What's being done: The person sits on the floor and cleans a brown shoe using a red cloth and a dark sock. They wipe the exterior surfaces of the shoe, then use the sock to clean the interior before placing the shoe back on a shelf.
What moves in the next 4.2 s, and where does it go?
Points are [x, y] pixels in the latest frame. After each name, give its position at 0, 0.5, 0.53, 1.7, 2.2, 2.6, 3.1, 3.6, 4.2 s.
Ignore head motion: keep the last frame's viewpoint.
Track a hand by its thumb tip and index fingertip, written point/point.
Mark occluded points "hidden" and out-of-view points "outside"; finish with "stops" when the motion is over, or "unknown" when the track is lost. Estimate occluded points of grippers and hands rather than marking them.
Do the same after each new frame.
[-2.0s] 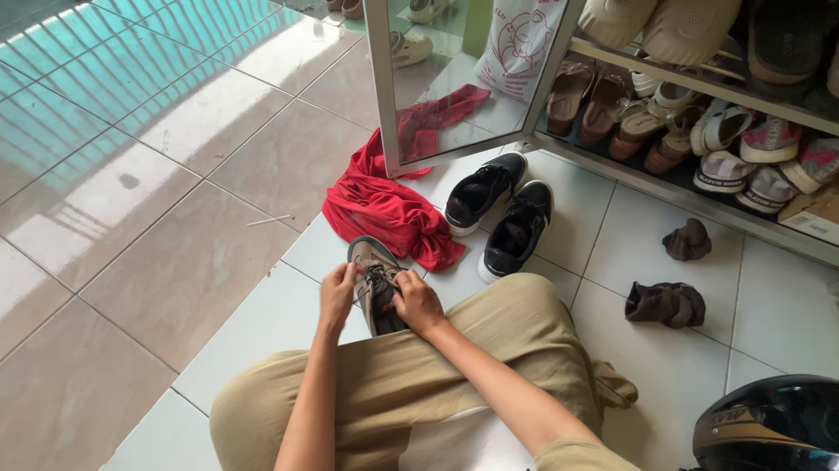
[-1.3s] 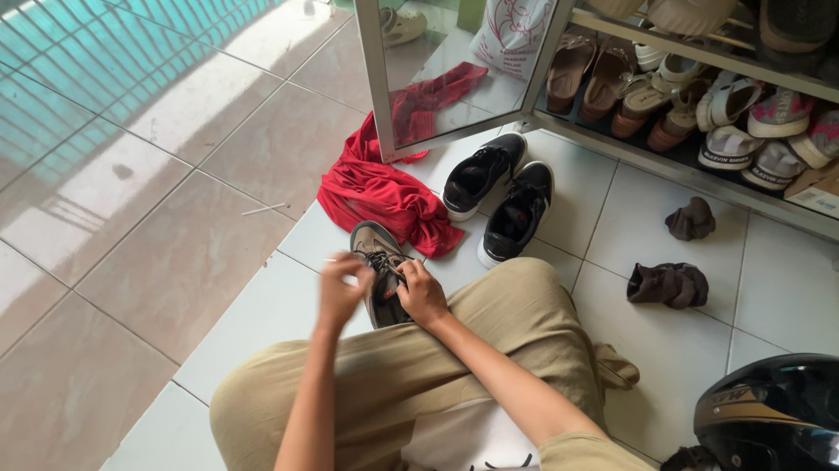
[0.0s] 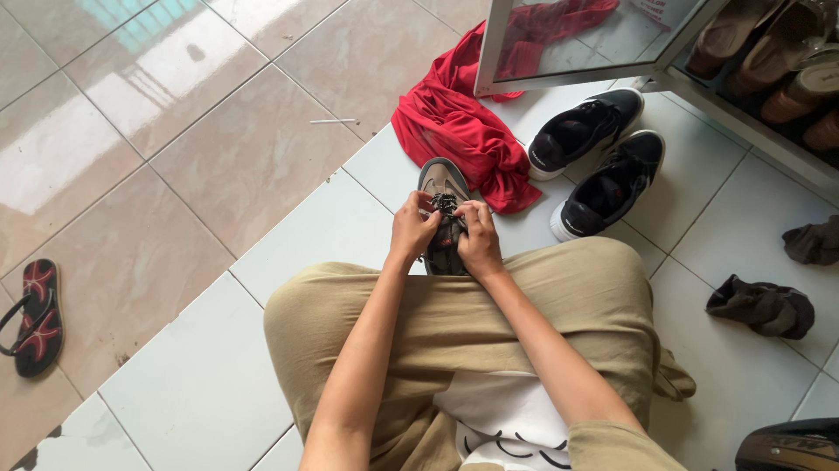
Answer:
left hand: [436, 214]/[430, 197] [436, 202]/[431, 187] [436, 199]/[431, 187] [440, 234]/[433, 199] [434, 232]/[429, 201] [430, 228]/[429, 202] [426, 226]/[424, 199] [428, 221]/[424, 200] [434, 206]/[430, 206]
right hand: [468, 231]/[459, 212] [466, 232]/[463, 210] [466, 232]/[465, 209] [460, 227]/[462, 209] [455, 215]/[464, 219] [475, 185]/[483, 186] [457, 211]/[459, 216] [498, 166]/[511, 183] [447, 231]/[455, 218]

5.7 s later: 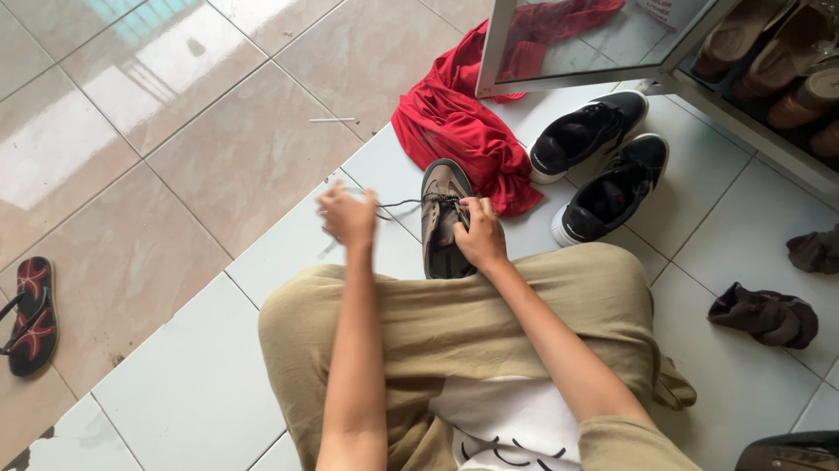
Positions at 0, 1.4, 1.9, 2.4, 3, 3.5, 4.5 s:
dark shoelace: [435, 201] [451, 199] [453, 209] [449, 209] [455, 210] [459, 209] [451, 210]
left hand: [369, 194]/[339, 185] [432, 212]/[424, 190] [432, 208]/[428, 215] [434, 206]/[435, 208] [441, 206]/[441, 196] [449, 216]/[449, 202] [446, 181]/[438, 202]
right hand: [460, 224]/[464, 203] [496, 175]/[507, 200] [495, 223]/[502, 213] [458, 211]/[457, 208] [449, 233]/[459, 236] [458, 231]/[467, 216] [461, 239]/[475, 201]

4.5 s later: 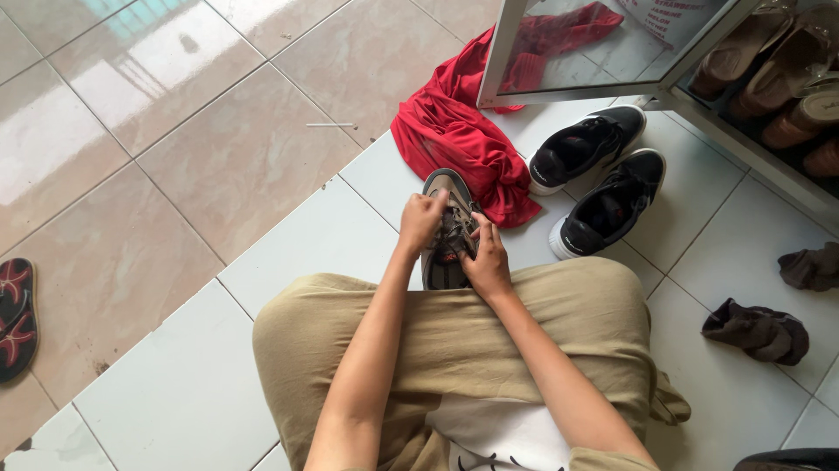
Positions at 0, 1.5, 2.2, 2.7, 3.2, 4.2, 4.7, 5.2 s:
dark shoelace: [451, 220] [388, 209] [425, 187] [508, 239] [488, 243] [498, 238] stops
left hand: [446, 191]/[438, 212] [224, 189]/[239, 191] [367, 196]/[361, 215] [496, 267]/[495, 261] [493, 290]/[485, 295] [435, 217]/[425, 202] [429, 214]/[427, 204] [423, 215]/[427, 205]
right hand: [461, 250]/[476, 212] [466, 226]/[473, 209] [550, 83]/[549, 82] [474, 217]/[453, 235] [520, 179]/[512, 190] [445, 210]/[446, 205] [443, 207]/[441, 207] [439, 211]/[441, 212]

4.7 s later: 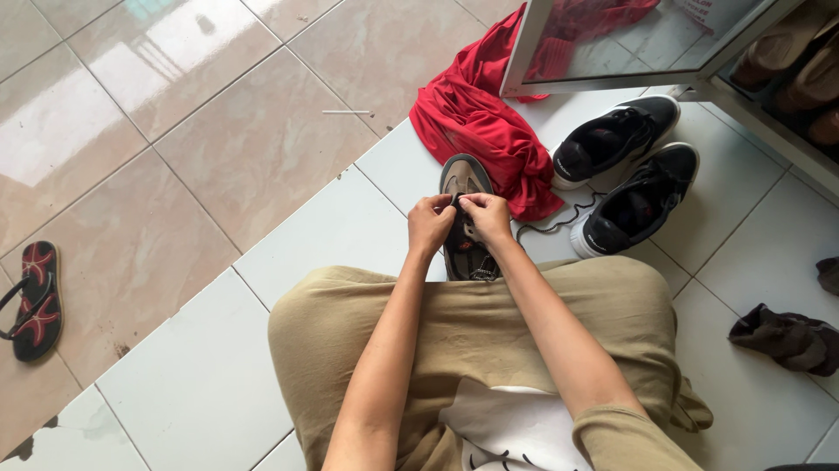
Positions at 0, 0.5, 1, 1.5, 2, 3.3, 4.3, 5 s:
dark shoelace: [520, 233] [521, 234] [521, 234] [520, 233] [517, 233] [409, 225] [457, 208] [468, 204]
left hand: [449, 206]/[447, 196] [443, 207]/[446, 197] [452, 207]/[450, 197] [445, 204]/[449, 196] [448, 199]/[449, 199] outside [485, 211]/[485, 208] [467, 199]/[465, 197]
right hand: [463, 200]/[460, 199] [459, 203]/[461, 204] [463, 201]/[463, 199] [462, 204]/[461, 199] [461, 206]/[466, 197] [577, 189]/[575, 184] [488, 210]/[493, 214] [474, 225]/[485, 200]

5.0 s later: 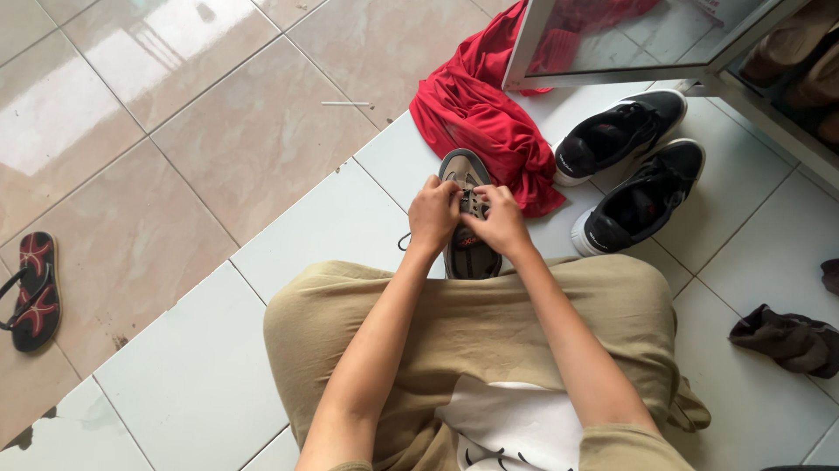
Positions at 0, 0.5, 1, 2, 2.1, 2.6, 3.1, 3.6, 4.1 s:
dark shoelace: [461, 198] [414, 215] [417, 213] [416, 211] [417, 211] [464, 194] [486, 222] [514, 259] [548, 182]
left hand: [460, 192]/[458, 191] [465, 195]/[459, 198] [467, 192]/[462, 195] [468, 191]/[466, 192] [467, 192]/[467, 189] [429, 174]/[432, 163] [360, 95]/[379, 88] outside outside
right hand: [467, 219]/[479, 194] [488, 202]/[476, 193] [490, 204]/[476, 192] [486, 193]/[475, 191] [485, 186]/[476, 188] [525, 168]/[522, 168] [762, 44]/[753, 48] outside outside

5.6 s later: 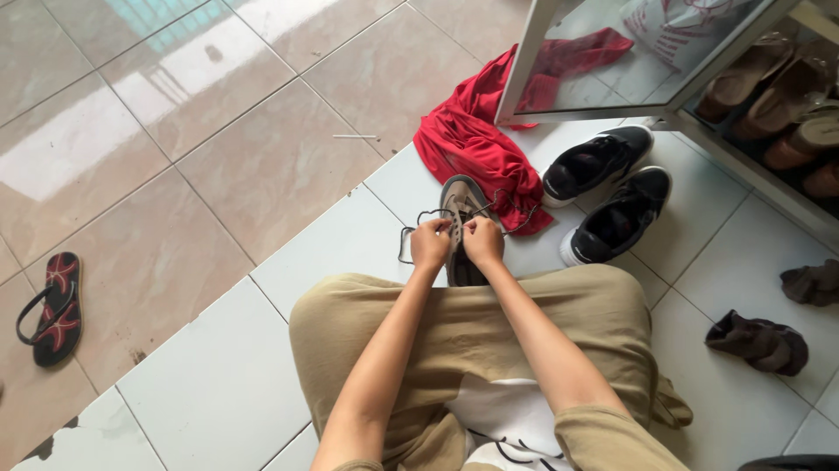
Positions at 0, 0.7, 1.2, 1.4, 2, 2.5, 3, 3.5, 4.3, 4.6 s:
dark shoelace: [443, 216] [439, 217] [440, 216] [439, 216] [440, 215] [443, 214] [459, 212] [435, 213] [436, 213] [427, 244]
left hand: [445, 228]/[447, 222] [448, 225]/[448, 223] [450, 225]/[448, 222] [449, 222]/[447, 220] [441, 227]/[442, 219] [449, 220]/[445, 224] [443, 209]/[442, 212] [406, 212]/[416, 212] [446, 237]/[443, 225] [440, 271]/[450, 256]
right hand: [465, 227]/[467, 228] [460, 226]/[462, 225] [460, 225]/[461, 224] [461, 225]/[462, 224] [462, 222]/[463, 221] [459, 224]/[461, 222] [455, 228]/[459, 210] [480, 203]/[476, 201] [415, 213]/[414, 208] [373, 272]/[372, 267]

